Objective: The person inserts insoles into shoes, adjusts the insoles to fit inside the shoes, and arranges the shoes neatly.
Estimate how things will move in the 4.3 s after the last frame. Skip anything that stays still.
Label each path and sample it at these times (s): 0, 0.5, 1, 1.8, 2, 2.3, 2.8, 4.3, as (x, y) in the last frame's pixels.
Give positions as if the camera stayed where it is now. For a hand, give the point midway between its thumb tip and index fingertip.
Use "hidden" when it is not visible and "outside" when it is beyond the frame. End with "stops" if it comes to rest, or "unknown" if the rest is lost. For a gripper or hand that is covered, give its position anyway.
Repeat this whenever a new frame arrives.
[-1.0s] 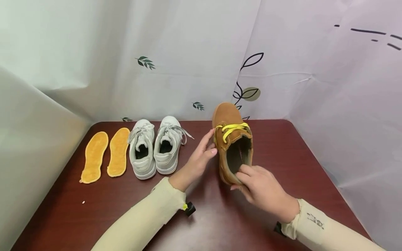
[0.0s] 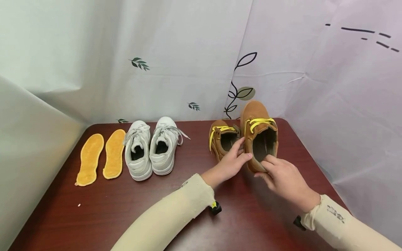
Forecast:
brown shoe with yellow laces: (259, 137) (260, 140) (255, 142) (249, 144) stops
left hand: (246, 144) (251, 152) (251, 164) (234, 190) (223, 188) (210, 184) (188, 177) (170, 180)
right hand: (257, 176) (261, 177) (255, 169) (247, 160) (247, 160) (247, 159) (233, 160) (182, 168)

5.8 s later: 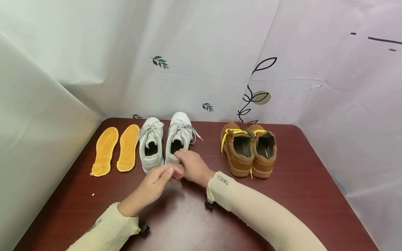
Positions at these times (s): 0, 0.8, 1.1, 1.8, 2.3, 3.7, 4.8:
white sneaker: (179, 139) (192, 142) (195, 148) (199, 163) (201, 167) (200, 170) (201, 170)
left hand: (174, 174) (172, 153) (177, 150) (187, 159) (190, 163) (192, 164) (191, 167)
right hand: (174, 164) (189, 176) (194, 186) (198, 201) (199, 205) (199, 163) (200, 158)

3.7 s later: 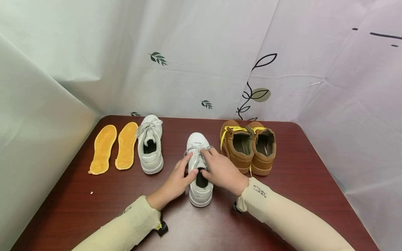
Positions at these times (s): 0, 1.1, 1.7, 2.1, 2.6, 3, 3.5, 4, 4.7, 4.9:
orange fleece insole: (126, 146) (126, 146) (126, 146) (126, 146) (128, 146) (127, 150) (126, 150) (122, 153) (120, 155) (125, 156)
left hand: (191, 162) (190, 165) (139, 143) (123, 136) (127, 140) (127, 149) (122, 151) (118, 154) (115, 152) (120, 154)

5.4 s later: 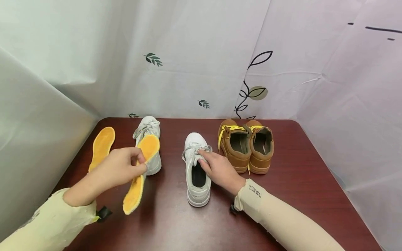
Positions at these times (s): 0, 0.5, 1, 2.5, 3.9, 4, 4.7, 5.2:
orange fleece insole: (140, 172) (165, 196) (179, 197) (187, 196) (196, 181) (197, 181) (190, 196) (188, 204)
left hand: (137, 169) (166, 190) (180, 195) (195, 188) (197, 185) (197, 184) (194, 186) (199, 183)

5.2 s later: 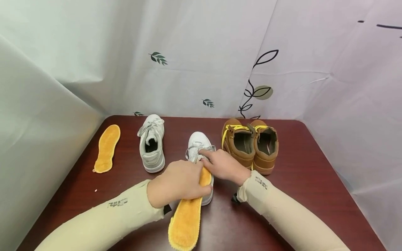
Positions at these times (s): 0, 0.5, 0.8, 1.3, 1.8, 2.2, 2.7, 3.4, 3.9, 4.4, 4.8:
orange fleece insole: (190, 203) (192, 194) (199, 186) (204, 183) (204, 190) (203, 183) (202, 190) (198, 187) (204, 181) (203, 179) (201, 182)
left hand: (201, 182) (193, 181) (195, 178) (197, 174) (201, 180) (196, 176) (204, 180) (197, 178) (204, 185) (195, 183) (196, 177)

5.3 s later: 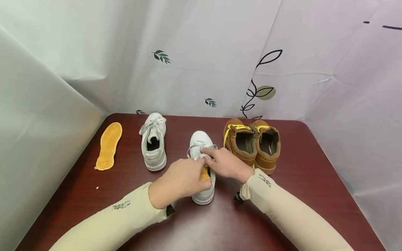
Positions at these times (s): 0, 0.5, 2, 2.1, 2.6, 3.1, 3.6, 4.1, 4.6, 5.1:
white sneaker: (202, 167) (202, 167) (202, 167) (202, 167) (201, 167) (201, 167) (202, 167) (201, 163) (191, 143) (182, 139)
orange fleece insole: (204, 175) hidden (203, 173) (203, 173) (203, 173) (203, 175) (202, 174) (202, 175) (193, 155) (184, 148)
left hand: (202, 177) (197, 177) (203, 194) (203, 195) (203, 195) (188, 177) (181, 167) (187, 163) (178, 145) (173, 142)
right hand: (199, 156) (198, 156) (198, 155) (198, 155) (198, 155) (202, 159) (196, 198) (197, 203) (187, 182) (176, 170)

